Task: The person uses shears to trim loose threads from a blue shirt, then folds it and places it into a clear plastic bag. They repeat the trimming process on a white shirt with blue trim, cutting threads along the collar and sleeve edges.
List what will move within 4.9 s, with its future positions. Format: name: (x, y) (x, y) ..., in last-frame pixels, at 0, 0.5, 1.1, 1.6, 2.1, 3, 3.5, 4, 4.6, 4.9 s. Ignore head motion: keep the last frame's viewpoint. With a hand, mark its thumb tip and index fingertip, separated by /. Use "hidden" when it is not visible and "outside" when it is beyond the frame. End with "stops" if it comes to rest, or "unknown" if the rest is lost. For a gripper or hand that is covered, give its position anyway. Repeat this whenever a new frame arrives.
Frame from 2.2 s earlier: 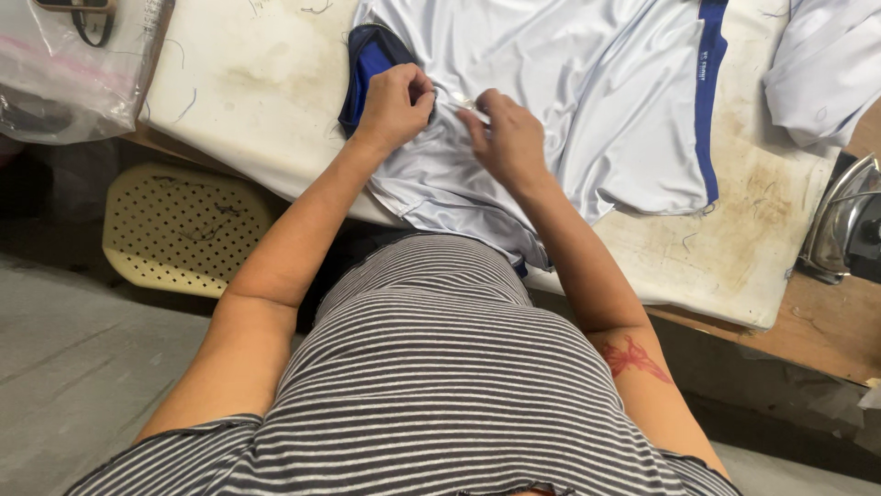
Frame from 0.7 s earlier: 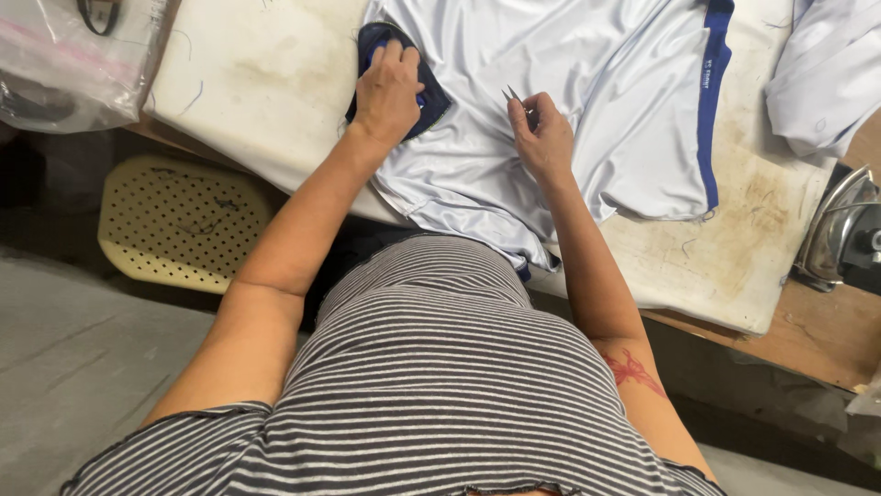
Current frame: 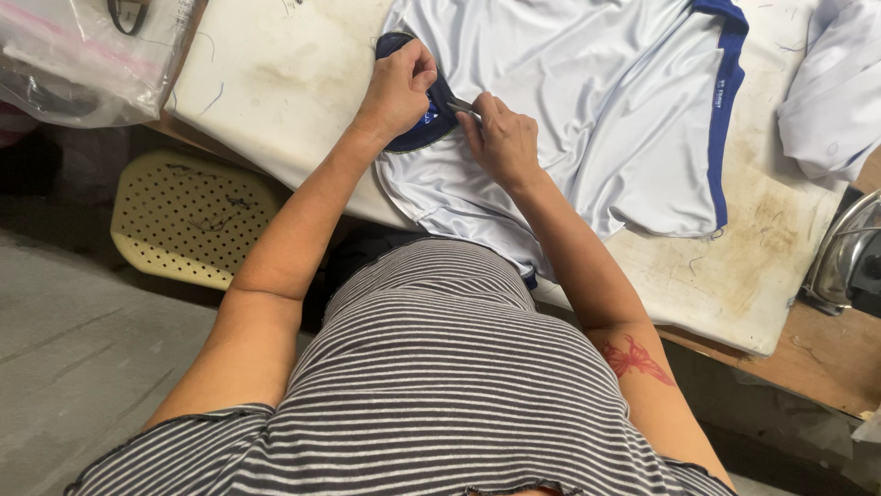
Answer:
white shirt with blue trim: (557, 107) (557, 107) (559, 107) (562, 104) (558, 113) (595, 129) (596, 128) (586, 125) stops
small metal thread snips: (465, 107) (465, 103) (457, 102) (514, 110) (485, 92) (551, 159) (535, 148) (498, 139) (479, 138) (472, 132)
left hand: (434, 71)/(428, 72) (438, 95)/(439, 88) (436, 94)/(433, 98) (355, 38)/(350, 5) (393, 89)/(370, 38) (497, 141)/(496, 131) (474, 111)/(470, 116) (445, 110)/(442, 116) (441, 101)/(439, 106) (441, 103)/(439, 110)
right hand: (461, 110)/(480, 113) (463, 112)/(480, 111) (457, 110)/(473, 112) (508, 113)/(522, 115) (470, 97)/(494, 89) (541, 149)/(546, 153) (522, 161)/(538, 143) (487, 142)/(505, 131) (471, 145)/(487, 140) (466, 139)/(481, 138)

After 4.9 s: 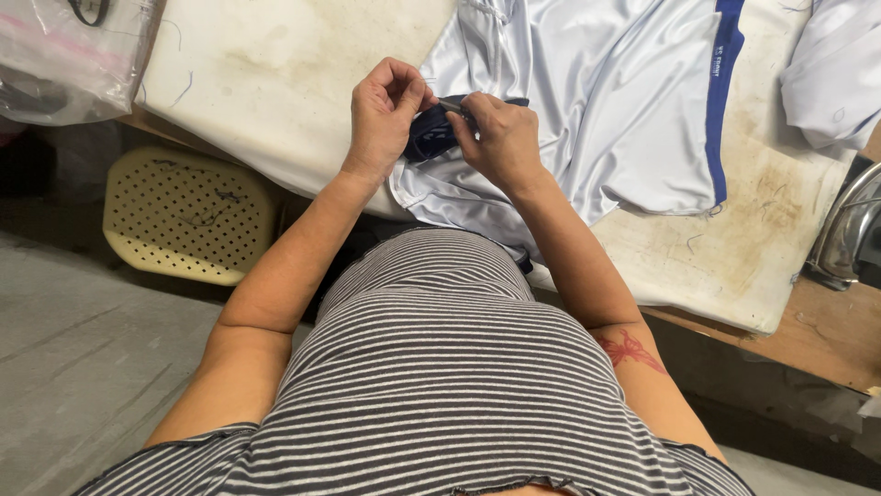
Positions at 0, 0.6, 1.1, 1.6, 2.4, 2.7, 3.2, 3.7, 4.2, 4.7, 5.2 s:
white shirt with blue trim: (575, 102) (574, 103) (574, 97) (578, 112) (581, 119) (585, 119) (587, 117) (589, 114) (591, 118) (588, 121) (587, 113)
small metal thread snips: (456, 107) (452, 107) (500, 104) (602, 86) (495, 179) (530, 154) (485, 151) (528, 143) (538, 122) (492, 164) (479, 154)
left hand: (423, 77)/(421, 85) (418, 70)/(416, 78) (399, 108)/(387, 97) (289, 42)/outside (458, 163)/(453, 160) (463, 131)/(456, 134) (468, 114)/(460, 118) (488, 162)/(475, 146) (469, 152)/(462, 148) (466, 139)/(463, 136) (463, 137)/(460, 132)
right hand: (450, 114)/(466, 113) (447, 114)/(459, 111) (491, 108)/(512, 96) (585, 90)/(591, 94) (491, 175)/(491, 167) (515, 155)/(524, 151) (477, 155)/(495, 149) (509, 141)/(517, 153) (499, 135)/(520, 139) (485, 169)/(502, 153) (475, 163)/(488, 157)

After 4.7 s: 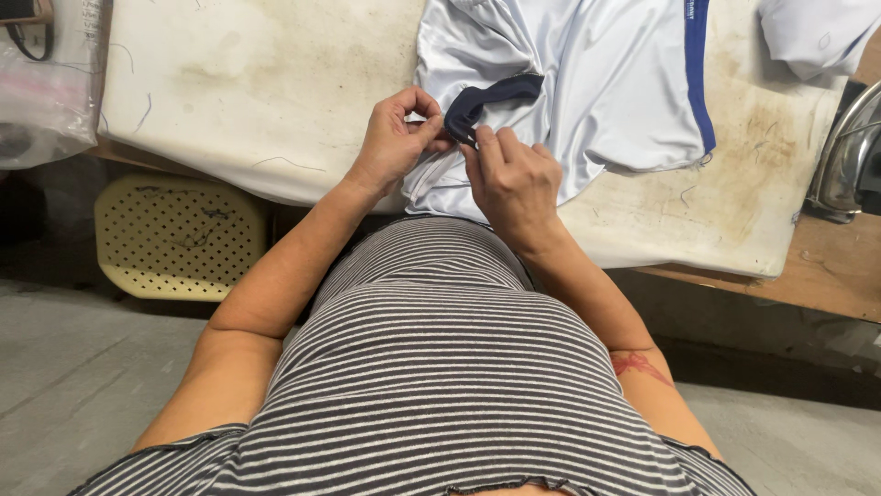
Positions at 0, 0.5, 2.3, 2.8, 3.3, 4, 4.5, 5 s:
white shirt with blue trim: (567, 83) (565, 75) outside (547, 11) (555, 12) (555, 11) (549, 9) (548, 13)
small metal thread snips: (472, 141) (458, 133) (708, 82) (494, 93) (498, 93) (498, 71) (508, 84) (470, 85)
left hand: (444, 120)/(440, 117) (440, 118)/(437, 113) (349, 16)/outside (450, 128)/(461, 109) (444, 90)/(448, 66) (440, 105)/(460, 94) (428, 89)/(452, 68) (431, 94)/(458, 76)
right hand: (466, 147)/(481, 128) (455, 143)/(468, 135) (691, 84)/(699, 74) (482, 99)/(483, 97) (477, 85)/(473, 82) (481, 95)/(481, 107) (489, 71)/(499, 71) (455, 94)/(468, 105)

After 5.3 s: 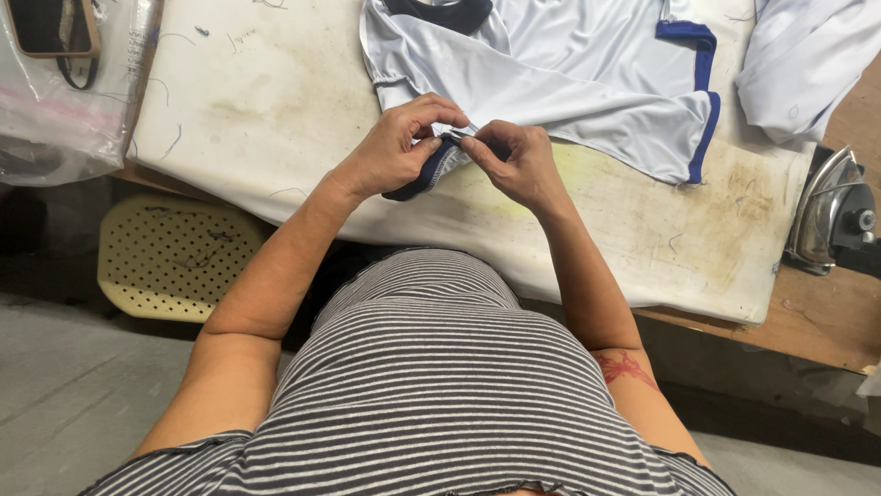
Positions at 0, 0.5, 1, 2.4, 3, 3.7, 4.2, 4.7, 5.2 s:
small metal thread snips: (475, 134) (475, 131) (493, 123) (484, 142) (479, 138) (486, 138) (485, 139) (488, 141) (491, 134)
left hand: (439, 143)/(466, 128) (438, 144)/(467, 126) (450, 149)/(447, 99) (455, 131)/(456, 128) stops
right hand: (466, 142)/(475, 148) (468, 139)/(469, 148) (463, 135)/(464, 134) (470, 136)/(489, 143) (479, 138)/(494, 146) (478, 137)/(493, 143) (479, 140)/(495, 145) (482, 135)/(494, 147) (488, 134)/(491, 145)

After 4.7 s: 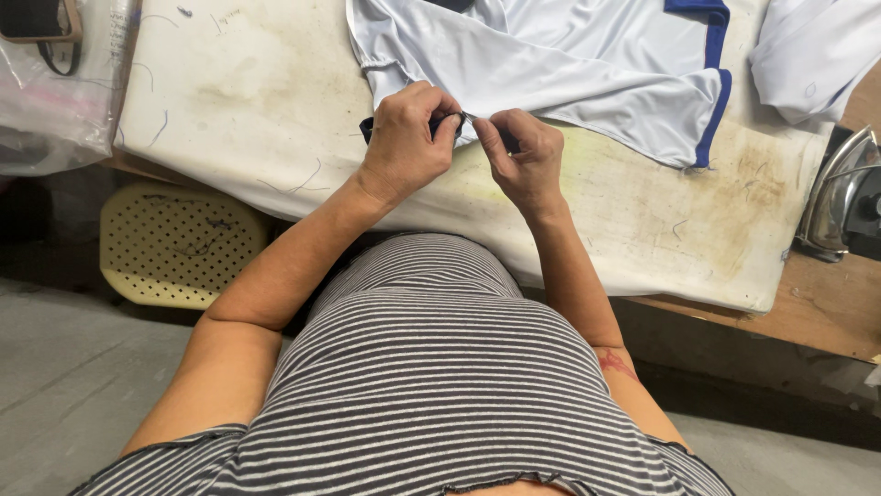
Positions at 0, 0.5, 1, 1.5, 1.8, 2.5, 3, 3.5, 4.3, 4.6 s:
small metal thread snips: (485, 124) (488, 117) (490, 116) (480, 121) (481, 120) (484, 120) (485, 120) (484, 118) (499, 102) (510, 88)
left hand: (456, 117)/(454, 118) (455, 116)/(453, 116) (455, 114)/(453, 113) (455, 112)/(456, 112) (458, 111)/(459, 111) (461, 113)/(463, 115) (460, 115)/(458, 114) (462, 115)/(460, 108) (466, 123)/(454, 89) (457, 128)/(465, 126)
right hand: (478, 118)/(491, 131) (485, 118)/(489, 129) (487, 117)/(489, 128) (473, 122)/(481, 130) (479, 121)/(483, 128) (478, 125)/(489, 129) (484, 123)/(492, 129) (483, 120)/(489, 131) (477, 112)/(480, 112) (483, 95)/(481, 106)

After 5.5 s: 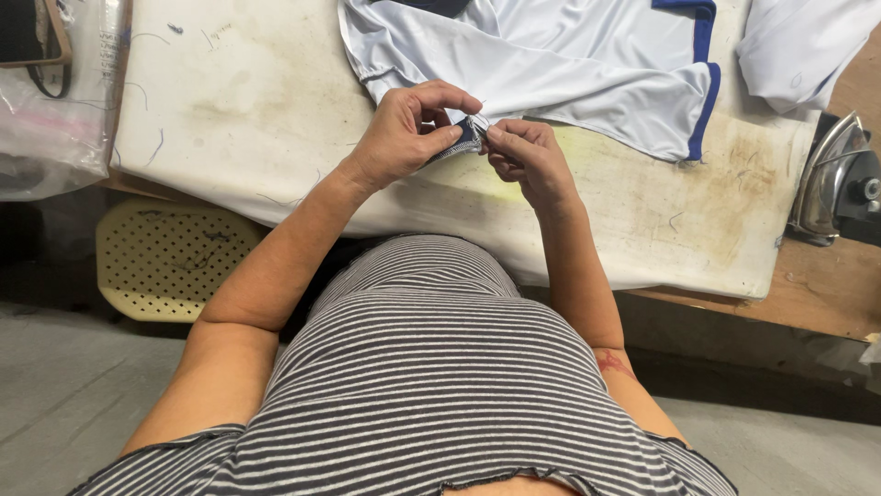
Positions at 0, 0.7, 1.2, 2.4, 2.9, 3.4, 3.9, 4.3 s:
white shirt with blue trim: (537, 58) (537, 60) (537, 64) (531, 70) (518, 109) (511, 92) (506, 98) (482, 130)
small metal thread snips: (496, 142) (491, 138) (539, 120) (688, 136) (709, 181) (681, 193) (642, 220) (646, 276)
left hand: (461, 132)/(479, 113) (464, 144)/(483, 123) (465, 157)/(484, 101) (390, 148)/(371, 128) (241, 136)/(267, 127) (314, 164)/(294, 129) (227, 38)/(204, 12) (269, 127)/(274, 115)
right hand: (495, 128)/(487, 149) (493, 137)/(488, 149) (513, 135)/(510, 127) (666, 119)/(701, 114) (695, 180)/(698, 185) (665, 193)/(677, 198) (626, 221)/(643, 225) (629, 272)/(633, 274)

